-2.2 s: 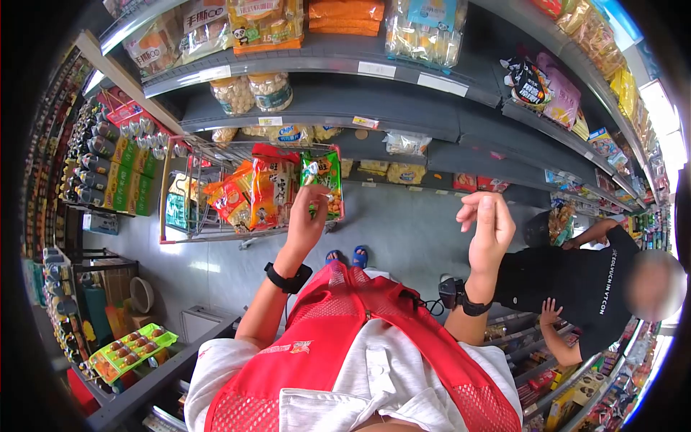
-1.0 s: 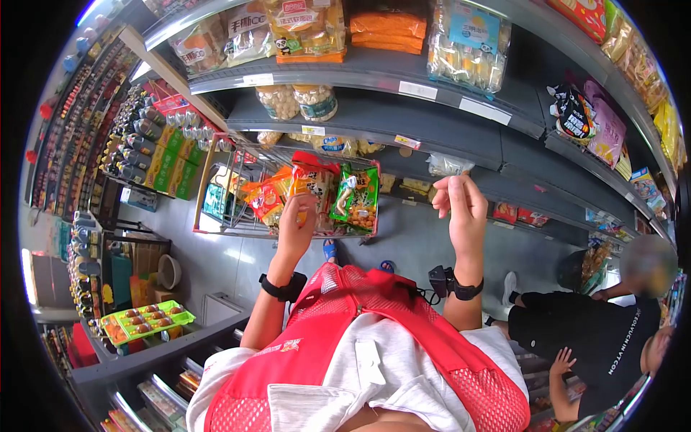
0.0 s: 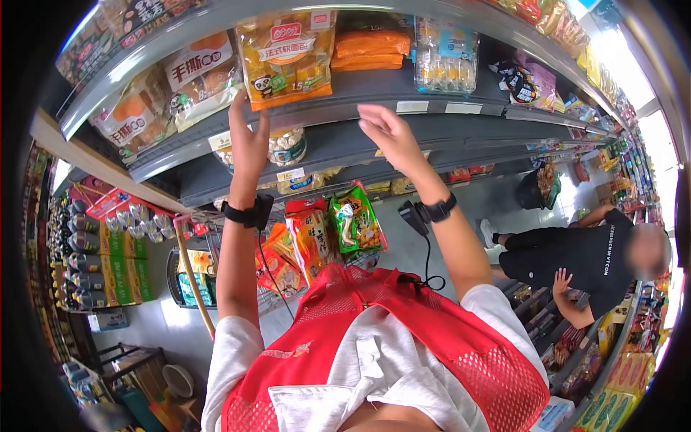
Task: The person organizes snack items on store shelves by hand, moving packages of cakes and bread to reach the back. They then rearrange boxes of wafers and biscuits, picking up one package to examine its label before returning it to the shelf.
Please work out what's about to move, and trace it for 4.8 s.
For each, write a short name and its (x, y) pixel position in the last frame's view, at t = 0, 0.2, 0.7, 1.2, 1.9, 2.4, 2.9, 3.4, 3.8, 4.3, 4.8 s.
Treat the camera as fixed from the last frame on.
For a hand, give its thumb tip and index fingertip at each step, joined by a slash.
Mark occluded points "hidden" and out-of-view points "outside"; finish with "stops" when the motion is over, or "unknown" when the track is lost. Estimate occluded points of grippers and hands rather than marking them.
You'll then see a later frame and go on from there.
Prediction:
orange bread bag with panda: (286, 56) (287, 57) (286, 58) (284, 60) (297, 56) (344, 53) (378, 54) stops
left hand: (263, 111)/(243, 92) (269, 100)/(242, 84) (272, 99)/(248, 78) (275, 98)/(249, 77) (283, 100)/(261, 80) (328, 95)/(308, 70) (364, 100)/(344, 62) (363, 111)/(340, 67) (362, 112)/(337, 68) (357, 113)/(334, 72) (284, 105)/(259, 78)
right hand: (362, 124)/(359, 110) (334, 94)/(340, 74) (315, 85)/(328, 58) (316, 90)/(331, 59) (331, 90)/(341, 63) (368, 88)/(381, 64) (394, 83)/(418, 59) (385, 88)/(414, 66) (383, 89)/(411, 69) stops

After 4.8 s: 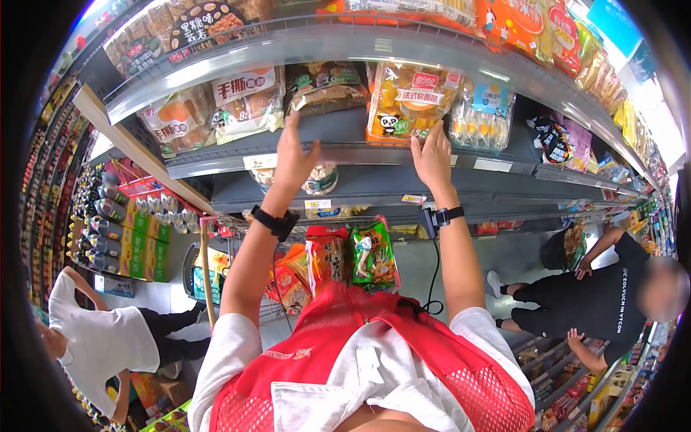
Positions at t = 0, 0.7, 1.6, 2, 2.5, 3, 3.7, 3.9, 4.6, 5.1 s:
white hand-torn bread bag: (248, 103) (248, 100) (247, 99) (248, 99) (249, 97) (248, 98) (247, 98) (245, 98) (242, 101) (270, 93)
left hand: (315, 142)/(295, 113) (242, 131)/(212, 120) (242, 124)/(206, 122) (242, 122)/(207, 121) (242, 120)/(211, 121) (243, 122)/(216, 120) (240, 125)/(217, 122) (239, 125)/(217, 122) (232, 128)/(216, 122) (255, 129)/(240, 120)
right hand: (413, 139)/(440, 122) (318, 148)/(314, 137) (272, 121)/(288, 99) (272, 121)/(280, 107) (272, 124)/(280, 107) (273, 125)/(280, 106) (274, 126)/(279, 106) (273, 126)/(277, 106) (270, 129)/(271, 105) (308, 121)/(312, 98)

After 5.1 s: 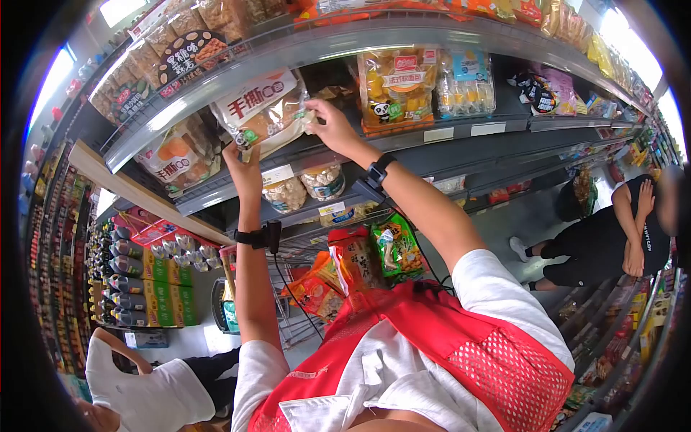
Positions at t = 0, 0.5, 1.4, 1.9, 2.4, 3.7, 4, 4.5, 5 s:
white hand-torn bread bag: (262, 110) (310, 100) stops
white hand-torn bread bag: (178, 160) (178, 160) (178, 160) (178, 160) (178, 160) (179, 152) (178, 153) (178, 152) (208, 137)
left hand: (257, 146)/(240, 141) (299, 135)/(281, 127) (296, 140)/(272, 125) (286, 164)/(270, 150) (298, 222)/(290, 210) (207, 159)/(160, 171) (207, 163)/(158, 173) (206, 164)/(160, 173) (235, 151)/(187, 154)
right hand: (306, 127)/(305, 105) (355, 125)/(357, 108) (352, 148)/(354, 128) (362, 163)/(361, 146) (366, 192)/(364, 178) (347, 165)/(340, 150) stops

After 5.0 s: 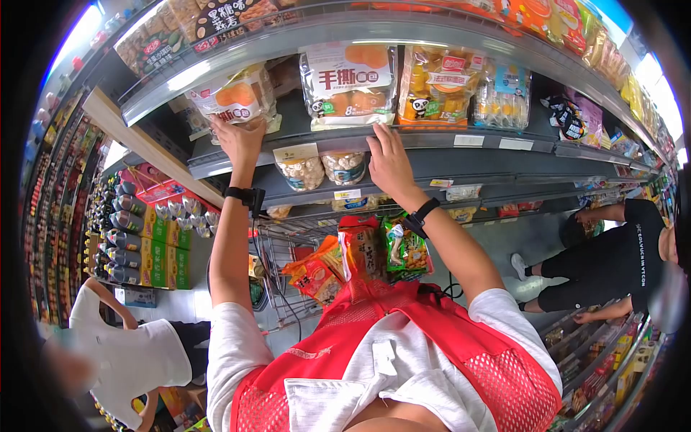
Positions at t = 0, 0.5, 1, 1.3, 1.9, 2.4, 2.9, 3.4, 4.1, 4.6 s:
white hand-torn bread bag: (235, 102) (258, 92) stops
left hand: (262, 121)/(211, 115) (292, 112)/(236, 105) (293, 114)/(238, 104) (291, 115)/(242, 105) (327, 127)/(304, 107) (325, 129)/(307, 109) (333, 139)/(306, 108) (333, 140)/(309, 107) (345, 174)/(329, 151) (379, 269)/(371, 251)

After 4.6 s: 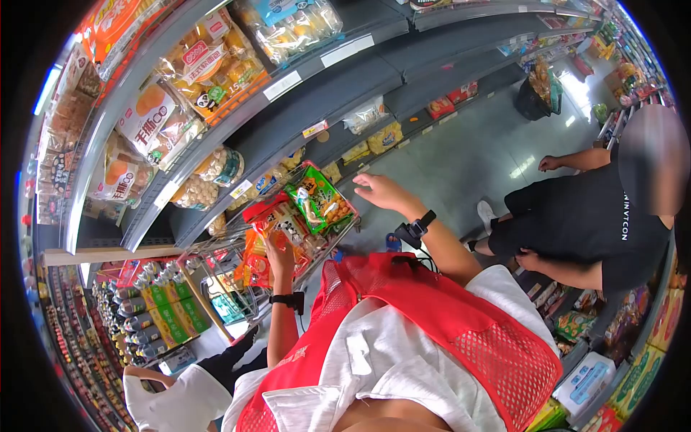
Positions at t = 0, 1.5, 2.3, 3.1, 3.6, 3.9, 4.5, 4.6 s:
left hand: (286, 242)/(271, 230) (367, 197)/(360, 183) (399, 162)/(397, 150) (415, 35)/(415, 26) (419, 0)/outside outside stops
right hand: (356, 191)/(356, 181) (446, 189)/(446, 187) (483, 189)/(480, 193) (468, 79)/(467, 82) (463, 0)/outside outside outside outside

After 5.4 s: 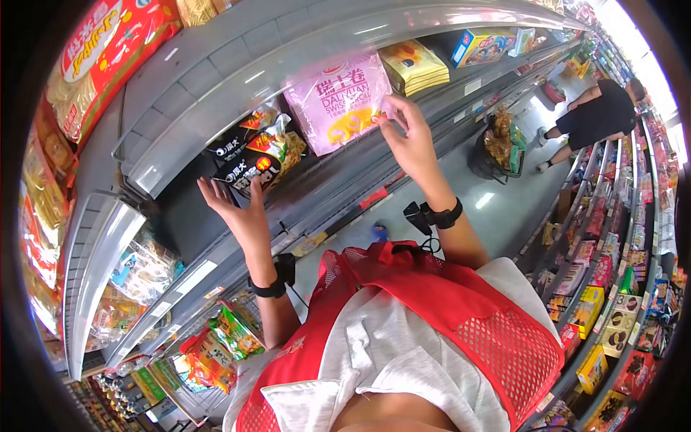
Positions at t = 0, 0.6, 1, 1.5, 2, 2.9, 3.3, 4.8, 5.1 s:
pink Swiss roll bag: (340, 102) (344, 97) (345, 93) (331, 95) (348, 86) (342, 88) stops
left hand: (256, 179)/(200, 179) (358, 129)/(339, 103) (375, 120)/(354, 92) (371, 111)/(347, 88) (402, 103)/(395, 79) (421, 134)/(418, 115) (445, 149)/(444, 135) (486, 100)/(471, 87) (498, 114)/(489, 103)
right hand: (379, 120)/(386, 97) (384, 106)/(389, 73) (397, 97)/(394, 65) (439, 66)/(446, 53) (431, 63)/(429, 58) (467, 84)/(470, 72) (495, 99)/(498, 87) (508, 64)/(507, 49) (525, 78)/(526, 63)

